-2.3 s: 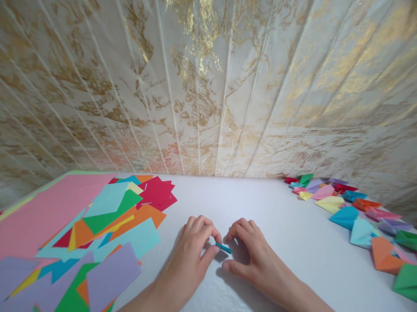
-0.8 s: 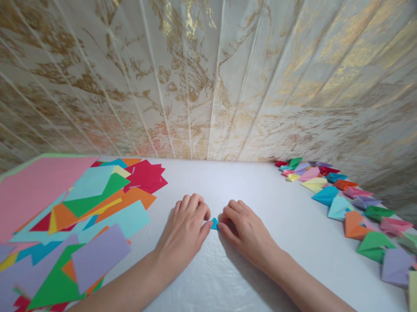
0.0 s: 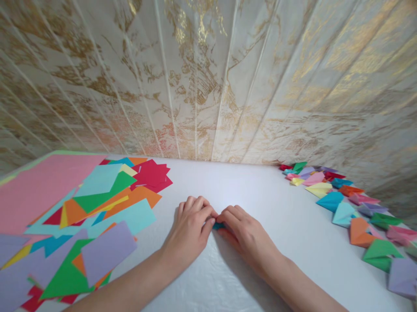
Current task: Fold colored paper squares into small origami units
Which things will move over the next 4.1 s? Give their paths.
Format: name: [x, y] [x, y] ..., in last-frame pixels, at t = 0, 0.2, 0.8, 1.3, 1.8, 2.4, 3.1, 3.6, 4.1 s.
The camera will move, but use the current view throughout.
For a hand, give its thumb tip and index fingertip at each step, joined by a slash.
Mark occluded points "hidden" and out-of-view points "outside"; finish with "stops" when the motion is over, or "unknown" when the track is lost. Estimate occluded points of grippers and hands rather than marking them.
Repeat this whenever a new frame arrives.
left hand: [210, 218]/[216, 223] [211, 219]/[216, 215] [216, 221]/[217, 221] [223, 229]/[219, 222] [221, 224]/[219, 214] [223, 224]/[216, 213] [224, 232]/[218, 247] [220, 230]/[222, 225] [219, 224]/[219, 223]
right hand: [223, 230]/[216, 228] [224, 225]/[215, 221] [218, 224]/[217, 219] [220, 224]/[218, 217] [224, 225]/[215, 223] [222, 221]/[220, 217] [224, 225]/[226, 237] [223, 219]/[228, 217] [227, 219]/[220, 219]

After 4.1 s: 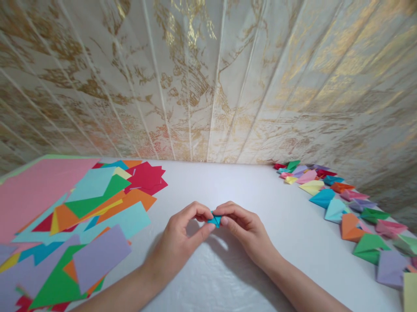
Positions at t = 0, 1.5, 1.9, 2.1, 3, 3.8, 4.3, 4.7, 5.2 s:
small teal folded paper: [216, 221] [216, 225] [216, 218] [223, 215] [213, 223] [214, 220] [216, 224] [218, 219] [216, 220]
left hand: [213, 223]/[213, 223] [213, 222]/[205, 224] [211, 217]/[204, 222] [216, 222]/[220, 227] [211, 215]/[205, 233] [216, 223]/[213, 234] [214, 222]/[212, 239] [214, 219]/[214, 233] [213, 223]/[213, 223]
right hand: [220, 219]/[214, 219] [218, 222]/[228, 218] [216, 225]/[220, 221] [225, 222]/[225, 225] [216, 231]/[213, 233] [217, 223]/[218, 227] [218, 223]/[227, 220] [219, 221]/[224, 222] [219, 221]/[214, 222]

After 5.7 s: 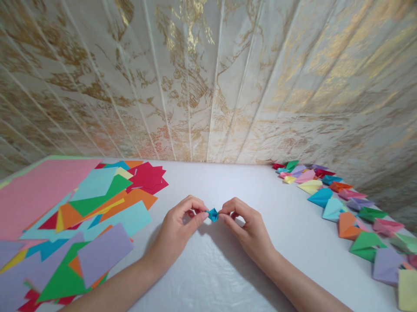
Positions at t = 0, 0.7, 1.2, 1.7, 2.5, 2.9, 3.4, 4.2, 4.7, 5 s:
small teal folded paper: [213, 215] [210, 218] [215, 218] [209, 217] [212, 224] [214, 225] [211, 222] [292, 186] stops
left hand: [207, 213]/[207, 217] [214, 218]/[212, 228] [213, 218]/[218, 227] [211, 219]/[217, 212] [202, 229]/[209, 215] [204, 227]/[209, 216] [199, 221]/[206, 212] [190, 253]/[198, 244] [189, 257]/[199, 250] [189, 256]/[200, 250]
right hand: [221, 214]/[219, 220] [220, 217]/[221, 220] [218, 218]/[221, 225] [219, 215]/[216, 213] [224, 225]/[214, 209] [222, 225]/[214, 208] [220, 224]/[214, 219] [289, 184]/[289, 188] [288, 183]/[287, 178] [289, 181]/[288, 179]

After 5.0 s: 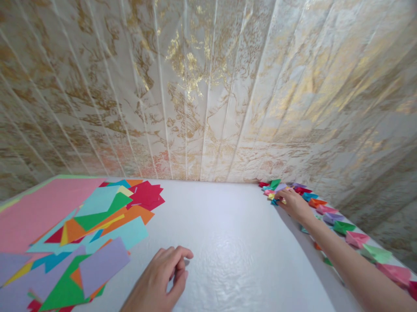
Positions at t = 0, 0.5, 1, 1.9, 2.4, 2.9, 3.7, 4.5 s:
orange paper sheet: [75, 230] [75, 230] [75, 230] [75, 230] [75, 230] [104, 212] [113, 222] [212, 253]
green paper sheet: [102, 214] [102, 214] [102, 214] [108, 210] [104, 194] [107, 193] [114, 201] [114, 201]
pale blue paper sheet: [97, 200] [97, 200] [97, 200] [101, 199] [97, 196] [92, 193] [94, 198] [94, 198]
right hand: [272, 198]/[272, 196] [221, 245]/[216, 254] [208, 261]/[197, 267] [206, 261]/[196, 268] [209, 262]/[196, 267] [208, 262]/[196, 269] [207, 256]/[201, 237] [248, 276]/[217, 246]

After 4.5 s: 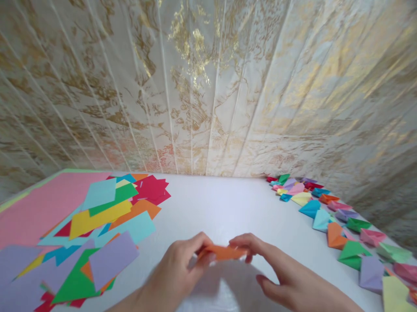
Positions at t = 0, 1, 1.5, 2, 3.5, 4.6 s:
orange paper sheet: [225, 252] [213, 241] [208, 237] [205, 237] [208, 240] [203, 237]
left hand: [212, 247]/[217, 253] [189, 267]/[204, 257] unknown
right hand: [261, 275]/[228, 243] [226, 237]/[229, 245] [223, 235]/[222, 237] [216, 233]/[210, 237] [215, 254]/[207, 238] [228, 268]/[210, 256]

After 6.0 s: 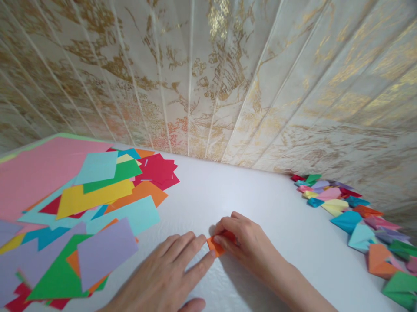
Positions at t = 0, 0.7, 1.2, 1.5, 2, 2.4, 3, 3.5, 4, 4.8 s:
left hand: [199, 287]/[216, 253] [210, 299]/[215, 262] [208, 297]/[216, 262] [203, 292]/[218, 260] [205, 294]/[214, 262] [193, 285]/[216, 266] [209, 301]/[217, 269] [217, 307]/[224, 268] [218, 305]/[225, 265] [213, 298]/[227, 266]
right hand: [219, 236]/[214, 241] [221, 242]/[213, 234] [237, 242]/[220, 224] [239, 253]/[220, 232] [237, 254]/[224, 262] [234, 282]/[223, 261] [228, 249]/[235, 257] [228, 249]/[235, 257] [228, 249]/[235, 257] [247, 255]/[232, 242]

